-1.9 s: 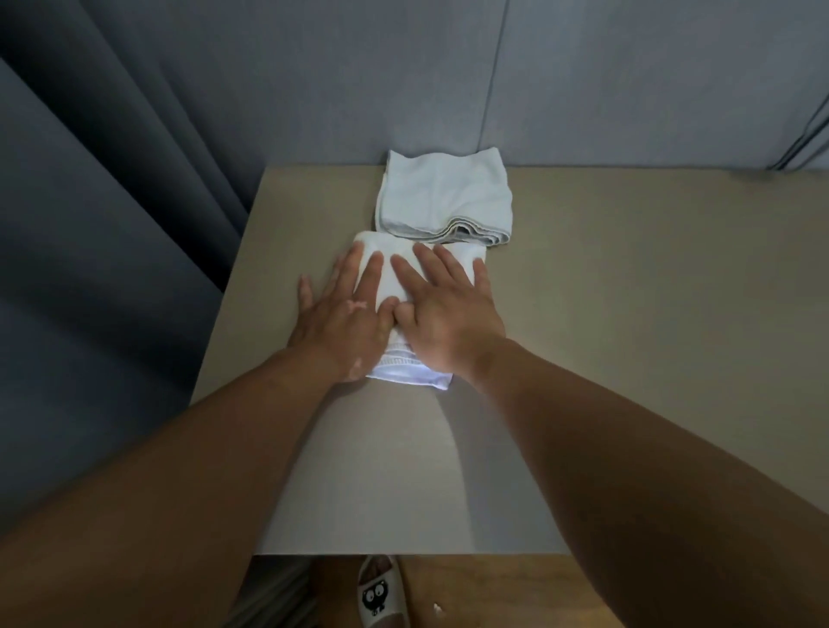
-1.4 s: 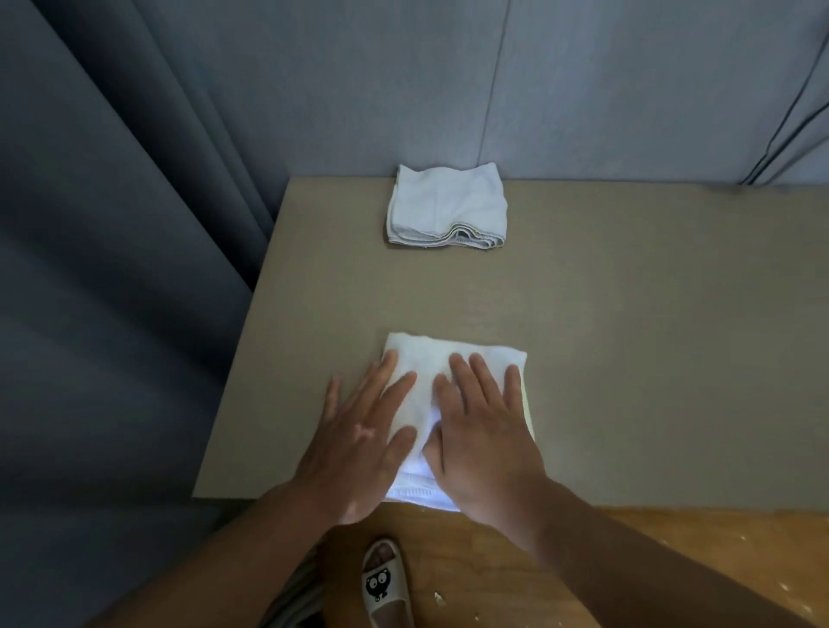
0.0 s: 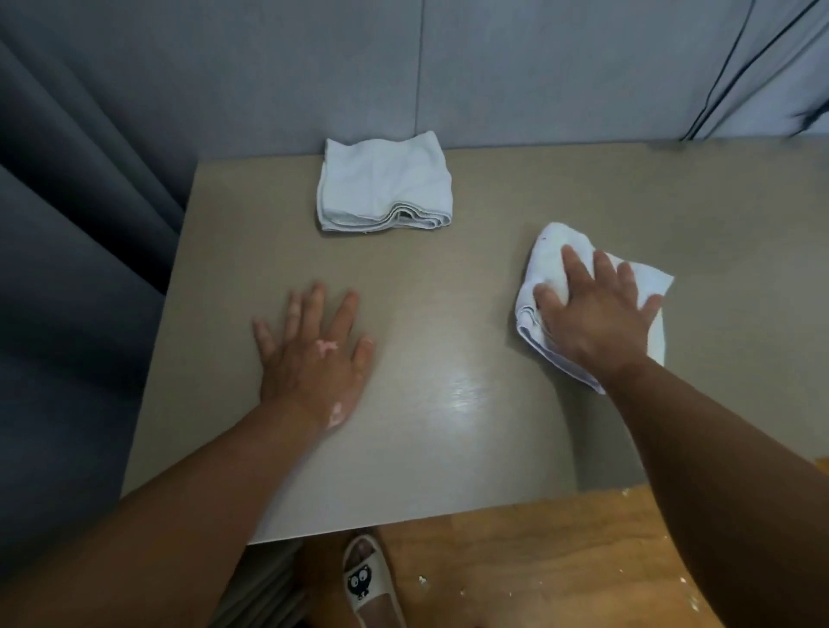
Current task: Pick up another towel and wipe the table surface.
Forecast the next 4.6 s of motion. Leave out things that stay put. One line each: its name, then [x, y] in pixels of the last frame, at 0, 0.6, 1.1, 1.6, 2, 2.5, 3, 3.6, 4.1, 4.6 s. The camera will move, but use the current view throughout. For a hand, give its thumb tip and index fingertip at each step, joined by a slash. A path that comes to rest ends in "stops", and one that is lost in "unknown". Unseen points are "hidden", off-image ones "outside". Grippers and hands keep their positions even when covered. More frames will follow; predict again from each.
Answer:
folded white towel: [591, 308] [496, 446] [700, 387] [549, 416] [542, 279] [514, 195] [604, 190] [583, 317] [675, 277] [620, 392]
left hand: [364, 333]/[349, 288] [376, 324]/[360, 299] [408, 322]/[394, 287] [421, 296]/[409, 272] [445, 261]/[443, 239] [464, 265]/[449, 231] [465, 265]/[449, 234] [462, 266]/[446, 235] [462, 262]/[458, 240] [497, 253]/[494, 246]
right hand: [544, 286]/[570, 250] [436, 479]/[438, 402] [644, 365]/[660, 333] [484, 436]/[489, 360] [491, 273]/[491, 237] [467, 182]/[470, 151] [569, 163]/[580, 145] [535, 335]/[532, 281] [628, 247]/[650, 223] [565, 411]/[567, 344]

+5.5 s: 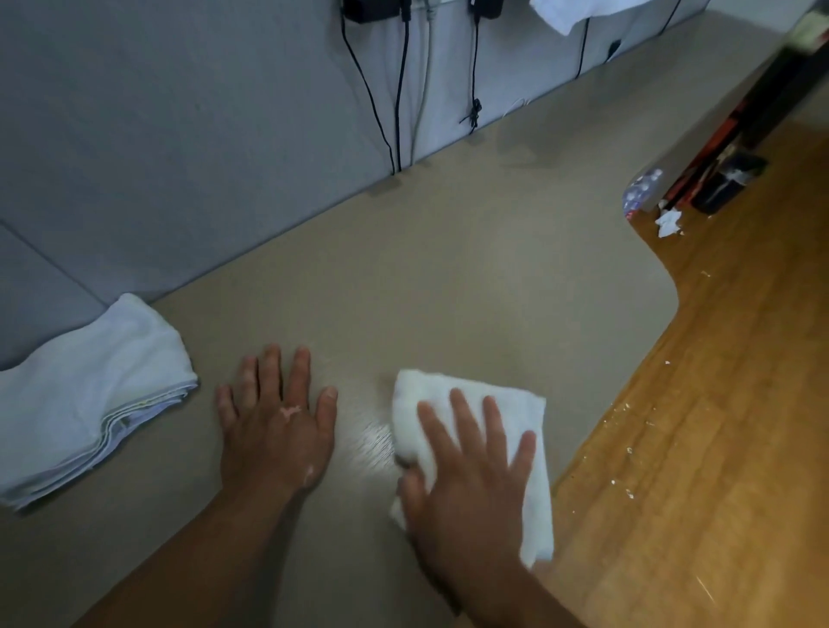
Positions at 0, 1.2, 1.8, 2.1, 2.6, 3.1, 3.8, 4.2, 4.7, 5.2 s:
folded white towel: [471, 461] [625, 314] [622, 276] [485, 360] [538, 272] [574, 225] [409, 306] [364, 236] [460, 185] [439, 230]
left hand: [324, 384]/[299, 344] [373, 309]/[344, 287] [372, 301]/[338, 275] [361, 301]/[337, 277] [356, 290]/[325, 271] [351, 283]/[321, 266] [309, 270]/[295, 269] [320, 276]/[289, 274] [332, 274]/[290, 270] [333, 260]/[292, 249]
right hand: [406, 479]/[421, 410] [590, 308]/[587, 276] [583, 247]/[603, 231] [428, 374]/[436, 322] [503, 276]/[496, 247] [538, 209]/[549, 192] [367, 339]/[350, 292] [321, 244]/[310, 219] [429, 181]/[425, 165] [400, 237]/[394, 221]

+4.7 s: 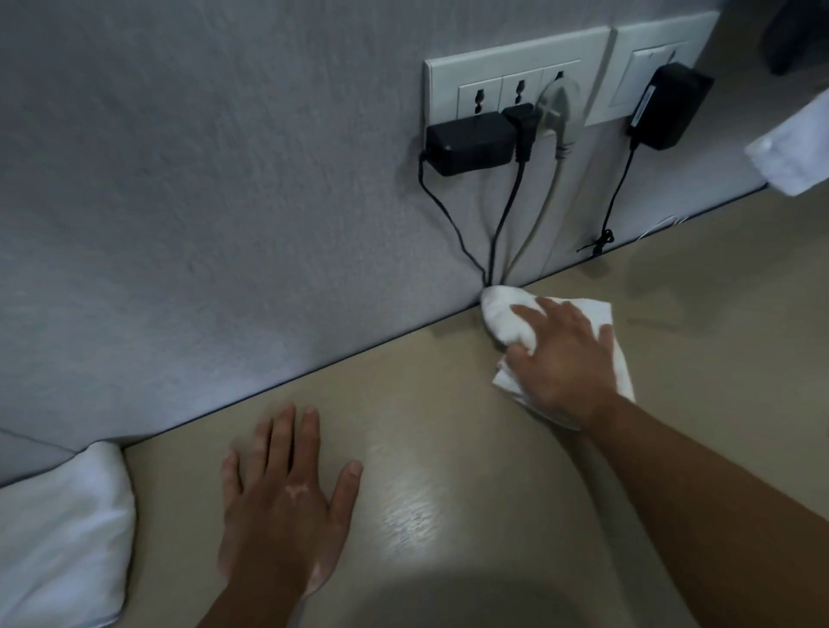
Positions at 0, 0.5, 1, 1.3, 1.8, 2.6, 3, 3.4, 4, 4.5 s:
folded white towel: [560, 352] [512, 424] [571, 364] [594, 326] [579, 401] [721, 402] outside [809, 532] [802, 380] [692, 462]
left hand: [347, 460]/[307, 421] [349, 450]/[314, 400] [369, 416]/[350, 372] [450, 395]/[429, 349] [452, 392]/[431, 347] [452, 393]/[431, 350] [447, 398]/[436, 353] [556, 385]/[552, 344] [595, 357]/[584, 317] [595, 348]/[575, 309]
right hand: [515, 341]/[516, 307] [453, 426]/[453, 385] [524, 347]/[522, 313] [553, 304]/[555, 278] [527, 396]/[521, 354] [664, 372]/[676, 344] outside/[611, 590] [737, 516]/[728, 457] [757, 356]/[756, 324] [623, 462]/[629, 402]

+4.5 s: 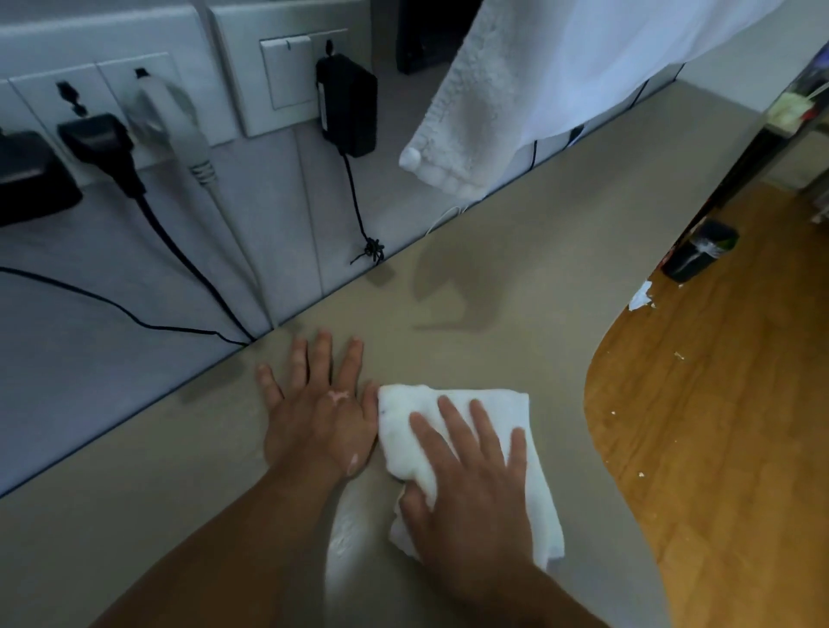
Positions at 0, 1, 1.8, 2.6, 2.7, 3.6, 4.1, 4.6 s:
folded white towel: [469, 471] [498, 255] [561, 284] [595, 282] [602, 268] [582, 293] [603, 226] [522, 250]
left hand: [370, 373]/[352, 330] [378, 348]/[357, 307] [429, 331]/[397, 298] [447, 320]/[411, 296] [447, 320]/[411, 295] [455, 308]/[425, 289] [482, 272]/[439, 255] [486, 265]/[437, 254]
right hand: [406, 494]/[412, 422] [460, 245]/[459, 227] [530, 286]/[516, 261] [564, 282]/[550, 260] [571, 259]/[563, 244] [555, 303]/[539, 274] [574, 212]/[568, 202] [492, 259]/[467, 231]

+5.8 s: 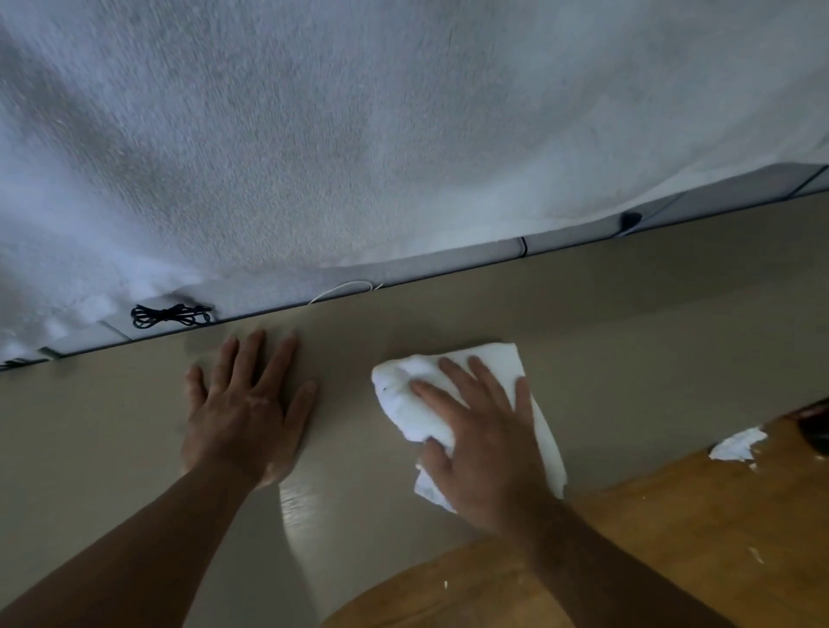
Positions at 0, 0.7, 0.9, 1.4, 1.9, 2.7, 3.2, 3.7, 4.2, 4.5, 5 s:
folded white towel: [471, 422] [471, 486] [431, 514] [646, 420] [719, 394] [552, 316] [671, 294] [681, 302] [620, 412] [741, 373] [794, 357]
left hand: [306, 381]/[286, 332] [304, 379]/[289, 331] [311, 376]/[296, 331] [462, 363]/[441, 317] [476, 341]/[441, 303] [456, 336]/[424, 306] [459, 332]/[429, 301] [460, 332]/[431, 300] [465, 328]/[438, 296] [529, 332]/[507, 299] [585, 316]/[558, 277]
right hand: [429, 444]/[418, 390] [405, 476]/[426, 422] [365, 544]/[377, 464] [605, 423]/[599, 376] [665, 364]/[687, 340] [512, 320]/[505, 283] [609, 282]/[636, 255] [636, 282]/[642, 254] [583, 440]/[565, 388] [702, 376]/[688, 336] [743, 324]/[758, 304]

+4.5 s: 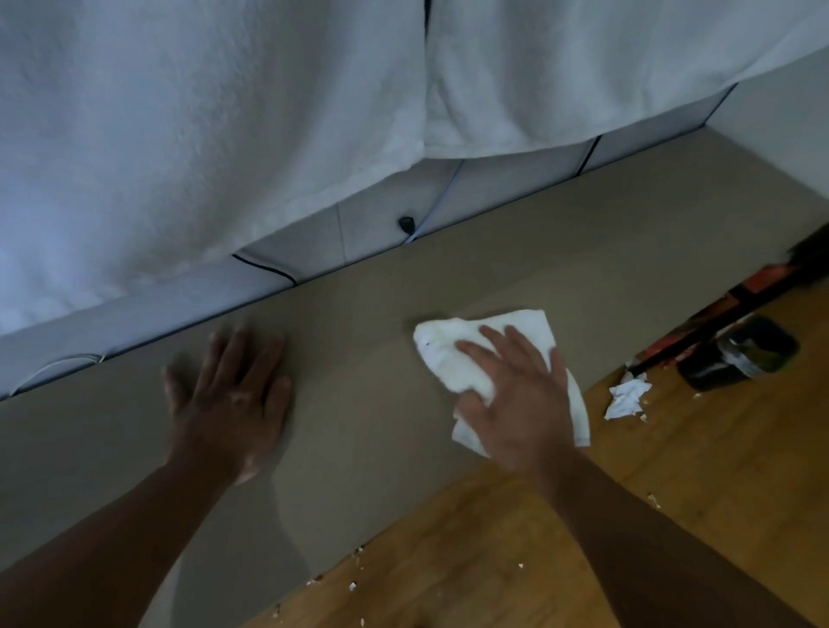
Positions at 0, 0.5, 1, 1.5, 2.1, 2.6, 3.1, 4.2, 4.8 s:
folded white towel: [505, 378] [564, 346] [469, 326] [543, 246] [507, 271] [535, 275] [619, 318] [618, 327] [693, 274]
left hand: [281, 380]/[277, 339] [344, 348]/[329, 304] [375, 322]/[368, 298] [389, 302]/[384, 273] [388, 307]/[379, 282] [393, 302]/[383, 273] [390, 305]/[382, 279] [417, 304]/[410, 284] [488, 274]/[483, 249]
right hand: [467, 390]/[461, 345] [515, 321]/[533, 295] [421, 338]/[410, 289] [507, 230]/[512, 200] [470, 270]/[464, 235] [489, 259]/[496, 232] [576, 303]/[580, 276] [580, 309]/[589, 283] [666, 255]/[669, 238]

